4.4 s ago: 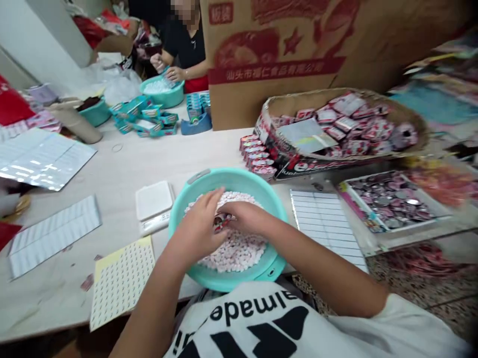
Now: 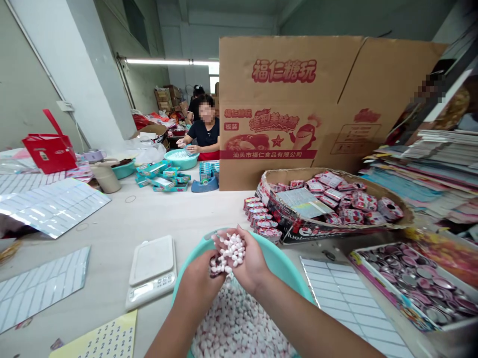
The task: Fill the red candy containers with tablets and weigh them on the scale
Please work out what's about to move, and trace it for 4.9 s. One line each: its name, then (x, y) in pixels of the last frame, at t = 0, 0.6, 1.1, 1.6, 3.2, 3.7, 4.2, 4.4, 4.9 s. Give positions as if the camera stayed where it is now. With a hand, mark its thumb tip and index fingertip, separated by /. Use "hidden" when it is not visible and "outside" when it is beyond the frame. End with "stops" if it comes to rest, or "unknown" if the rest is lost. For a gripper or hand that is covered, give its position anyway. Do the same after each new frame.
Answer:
red oval candy container: (217, 266) (213, 261) (213, 261) (216, 262) (209, 259) (211, 268) (213, 277) (214, 281) (220, 280)
handful of pale pink tablets: (232, 251) (216, 257) hidden hidden hidden hidden hidden hidden hidden
left hand: (219, 271)/(221, 256) (218, 265)/(212, 254) (214, 268)/(208, 268) (214, 271)/(207, 268) (220, 264)/(205, 245) unknown
right hand: (235, 228)/(230, 232) (221, 247)/(219, 254) (218, 269)/(214, 265) (217, 276)/(215, 271) (250, 251)/(247, 257) (421, 288)/(416, 282) (388, 274)/(387, 275) (395, 282)/(390, 282) (367, 269)/(365, 262)

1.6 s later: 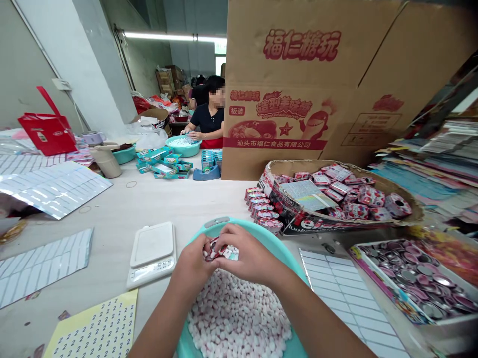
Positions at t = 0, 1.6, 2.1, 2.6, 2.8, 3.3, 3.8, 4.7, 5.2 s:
red oval candy container: (215, 250) (208, 246) (210, 255) (212, 263) (212, 267) (218, 266) (230, 270) (239, 262) (234, 261)
left hand: (213, 258)/(206, 255) (219, 251)/(205, 232) unknown
right hand: (216, 263)/(214, 258) (251, 241)/(248, 246) (422, 284)/(416, 277) (387, 268)/(386, 268) (394, 275)/(388, 275) (369, 263)/(368, 256) (254, 265)/(241, 256) (253, 266)/(243, 257) (244, 272)/(237, 258)

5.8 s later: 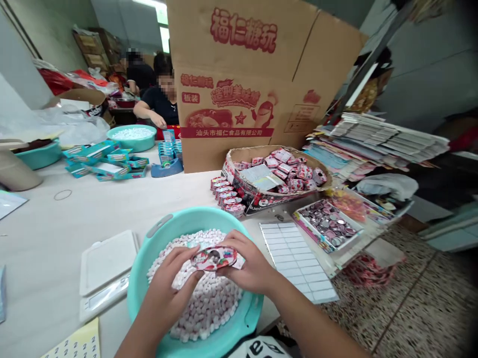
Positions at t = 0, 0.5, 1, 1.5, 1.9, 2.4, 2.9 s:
red oval candy container: (215, 260) (264, 231) (255, 236) stops
small round pink lid: hidden hidden hidden (289, 259) (269, 232) (258, 231) (256, 233)
left hand: (197, 268)/(199, 246) (200, 265)/(197, 249) (200, 265)/(195, 249) (197, 267)/(193, 253) (206, 263)/(201, 253) stops
right hand: (217, 268)/(218, 250) (263, 236)/(267, 230) (274, 235)/(273, 223) (289, 265)/(285, 261) (271, 236)/(265, 236) (258, 235)/(259, 228) (256, 238)/(257, 232)

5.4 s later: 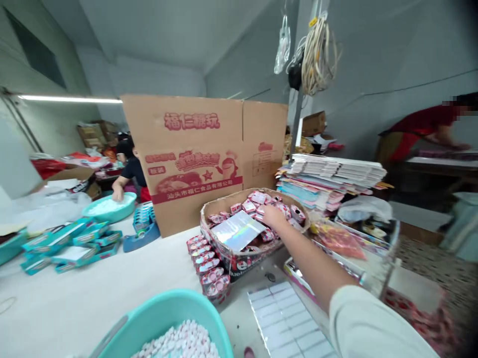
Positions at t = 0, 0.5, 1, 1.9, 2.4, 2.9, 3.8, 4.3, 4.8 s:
red oval candy container: hidden hidden (200, 296) outside outside outside hidden hidden outside
handful of pale pink tablets: hidden hidden hidden hidden hidden outside (161, 335) hidden hidden
right hand: (265, 213)/(265, 209) (271, 232)/(269, 231) (213, 294)/(206, 290) outside outside outside (163, 310)/(160, 311) unknown

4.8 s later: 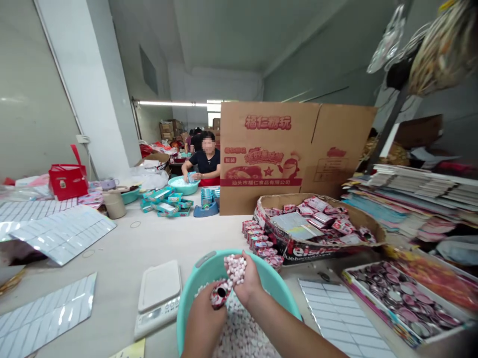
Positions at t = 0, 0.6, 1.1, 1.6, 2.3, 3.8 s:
left hand: (218, 306)/(224, 283) (224, 305)/(227, 284) (229, 301)/(229, 291) (230, 302)/(231, 290) (229, 299)/(226, 280) (225, 293)/(223, 279)

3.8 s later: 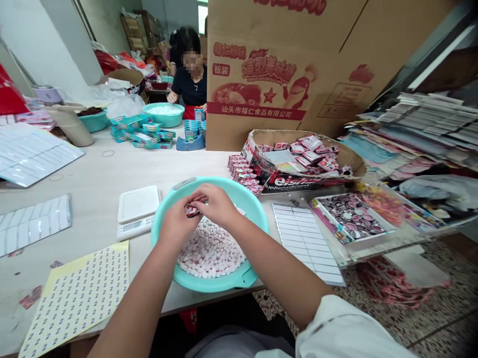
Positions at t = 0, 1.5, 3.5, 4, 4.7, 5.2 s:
red oval candy container: (255, 189) (255, 189) (255, 189) (255, 189) (232, 165) (139, 200)
red oval candy container: (195, 207) (194, 207) hidden hidden (57, 243) (69, 244)
right hand: (194, 203)/(189, 201) (204, 204)/(194, 192) (272, 175)/(262, 170) (256, 195)/(253, 194) (233, 166)/(233, 171) (140, 193)/(141, 194)

